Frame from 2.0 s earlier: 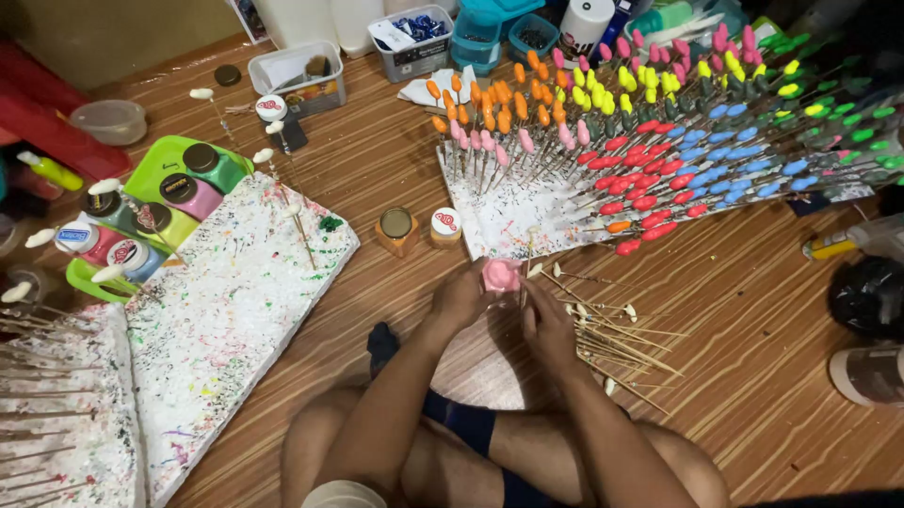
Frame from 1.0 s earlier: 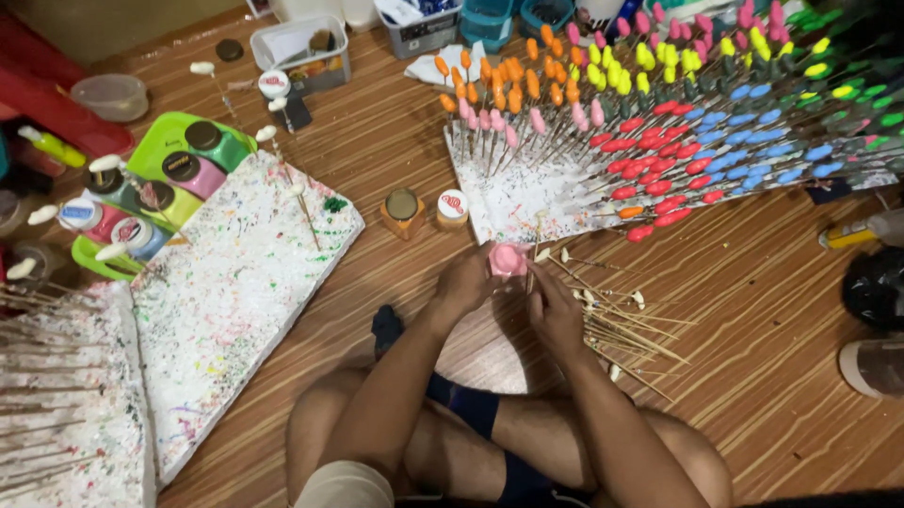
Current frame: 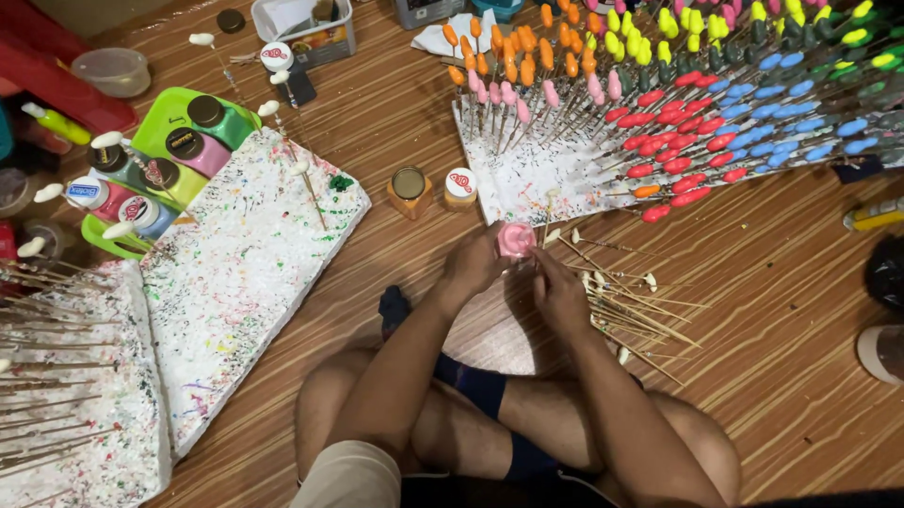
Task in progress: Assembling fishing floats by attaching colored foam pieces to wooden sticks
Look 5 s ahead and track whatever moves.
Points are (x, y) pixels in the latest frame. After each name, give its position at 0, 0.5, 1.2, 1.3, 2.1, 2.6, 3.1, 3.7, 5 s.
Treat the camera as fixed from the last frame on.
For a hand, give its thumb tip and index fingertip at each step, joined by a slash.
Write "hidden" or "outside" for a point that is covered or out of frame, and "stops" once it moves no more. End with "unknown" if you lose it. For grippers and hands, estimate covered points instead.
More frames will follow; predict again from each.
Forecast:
foam-tipped float stick: (534, 250) (540, 246) (539, 247) (541, 247) (537, 251) (537, 254) (539, 253) (537, 252) (555, 253)
right hand: (543, 279)/(533, 252) (550, 267)/(541, 243) (546, 270)/(538, 243) (548, 270)/(540, 244) (545, 278)/(536, 254) (545, 274)/(536, 255) (544, 275)/(536, 262) (542, 278)/(534, 251) (558, 270)/(555, 249)

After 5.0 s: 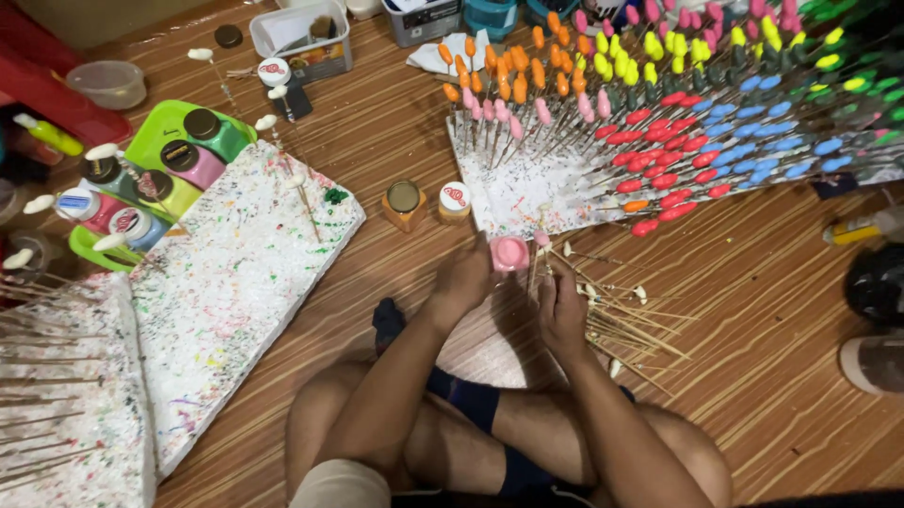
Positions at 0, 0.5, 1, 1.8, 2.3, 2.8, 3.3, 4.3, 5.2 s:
foam-tipped float stick: (547, 262) (575, 278) (572, 262) (506, 229) (508, 241) (515, 254) (527, 265) (529, 266) (519, 297)
left hand: (496, 275)/(480, 236) (527, 287)/(532, 268) (538, 285)/(543, 267) (503, 253)/(512, 233) (506, 256)/(520, 246) (503, 266)/(524, 269) (514, 277)/(526, 291) (515, 279)/(532, 285) (519, 268)/(536, 270)
right hand: (550, 280)/(547, 259) (561, 269)/(555, 265) (553, 267)/(547, 252) (536, 269)/(546, 265) (547, 258)/(556, 271) (630, 274)/(604, 255) (596, 291)/(588, 282) (594, 291)/(586, 281) (602, 270)/(592, 259)

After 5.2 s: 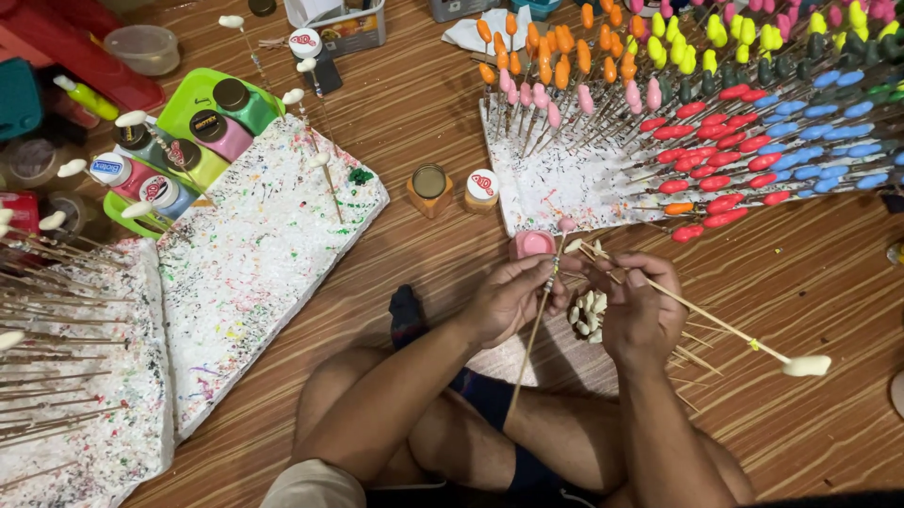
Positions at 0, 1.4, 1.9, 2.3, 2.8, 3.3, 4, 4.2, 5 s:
foam-tipped float stick: (545, 294) (551, 304) (551, 304) (551, 303) (533, 220) (544, 226) (555, 249) (562, 235) (608, 139)
white-tipped float stick with yellow bead: (709, 316) (699, 310) (701, 310) (701, 309) (622, 267) hidden hidden hidden hidden
left hand: (548, 263)/(566, 266) (553, 272)/(576, 270) (552, 271)/(575, 269) (553, 272)/(574, 269) (526, 240)/(544, 223) (534, 242)/(542, 230) (543, 243)/(555, 239) (548, 236)/(558, 234) (548, 262)/(535, 211)
right hand: (638, 272)/(627, 259) (618, 260)/(611, 250) (622, 261)/(614, 251) (621, 260)/(613, 250) (573, 249)/(587, 263) (552, 273)/(565, 276) (574, 250)/(576, 233) (559, 245)/(557, 227) (595, 156)/(597, 151)

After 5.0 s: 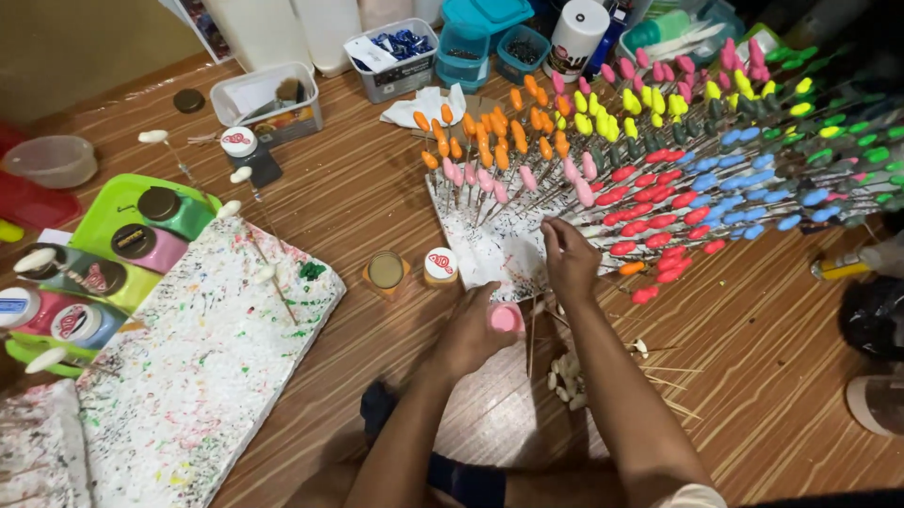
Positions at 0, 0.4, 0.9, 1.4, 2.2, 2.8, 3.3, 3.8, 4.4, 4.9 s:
foam-tipped float stick: (557, 214) (542, 200) (540, 191) (541, 194) (542, 196) (562, 194) stops
left hand: (519, 337)/(497, 284) (503, 353)/(499, 312) (499, 343)/(498, 310) (498, 343)/(497, 309) (499, 342)/(499, 310) (503, 346)/(500, 295) (502, 339)/(503, 288) (523, 327)/(521, 303) (526, 321)/(514, 321) (520, 316)/(514, 318)
right hand: (546, 226)/(547, 222) (531, 213)/(530, 210) (528, 208)/(528, 205) (526, 211)/(526, 208) (528, 216)/(529, 206) (606, 347)/(602, 332) (650, 358)/(642, 345) (653, 356)/(645, 342) (616, 355)/(608, 347) (604, 347)/(601, 343)

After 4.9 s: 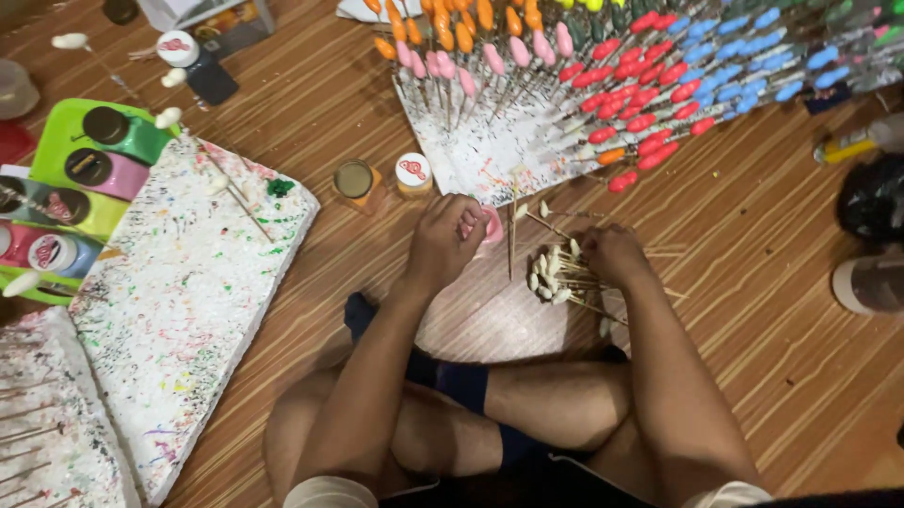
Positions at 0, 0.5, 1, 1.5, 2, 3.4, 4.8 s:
foam-tipped float stick: (585, 251) (568, 240) (542, 226) (551, 236) (587, 231) (552, 221) (517, 233)
foam-tipped float stick: hidden (554, 230) (519, 219) (529, 234) (556, 246) hidden hidden
left hand: (487, 218)/(479, 219) (487, 221)/(482, 213) (510, 247)/(511, 209) (523, 240)/(525, 225) (514, 236)/(516, 219) (474, 215)/(481, 224) (464, 251)/(459, 253)
right hand: (589, 254)/(586, 250) (567, 250)/(568, 240) (539, 237)/(540, 222) (541, 248)/(549, 232) (577, 253)/(578, 242) (549, 233)/(536, 205) (515, 234)/(512, 246)

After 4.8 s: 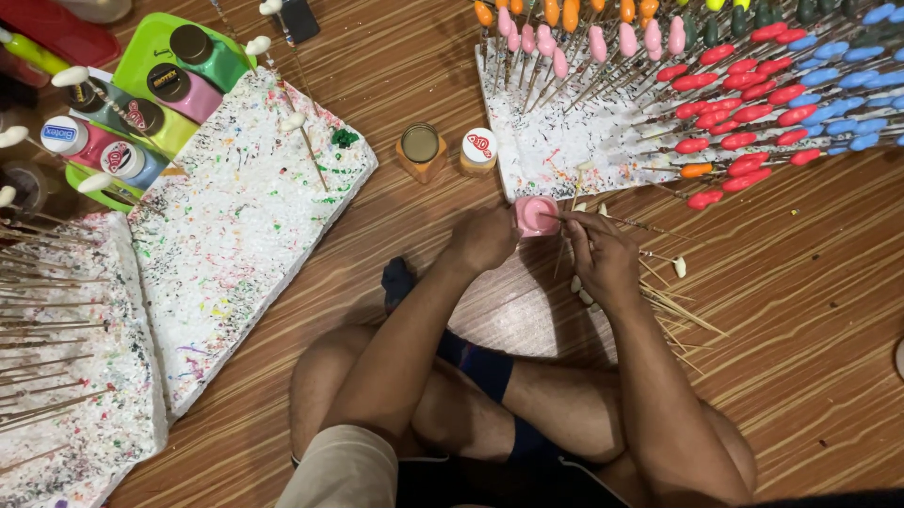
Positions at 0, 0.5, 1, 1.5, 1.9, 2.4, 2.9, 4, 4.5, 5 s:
foam-tipped float stick: (576, 223) (578, 226) (571, 230) (563, 235) (559, 233) (556, 232) (555, 235) (559, 222) stops
left hand: (515, 232)/(508, 234) (537, 247)/(545, 247) (552, 222)/(554, 223) (550, 229)/(554, 225) (516, 236)/(505, 230) (521, 233)/(519, 197) (518, 233)/(520, 200) (520, 234)/(518, 192) stops
right hand: (574, 224)/(567, 236) (597, 229)/(580, 222) (601, 250)/(593, 236) (570, 252)/(569, 224) (560, 252)/(551, 225) (559, 249)/(550, 228) (556, 249)/(548, 236) (566, 244)/(562, 223) (560, 251)/(554, 229) (566, 243)/(564, 223)

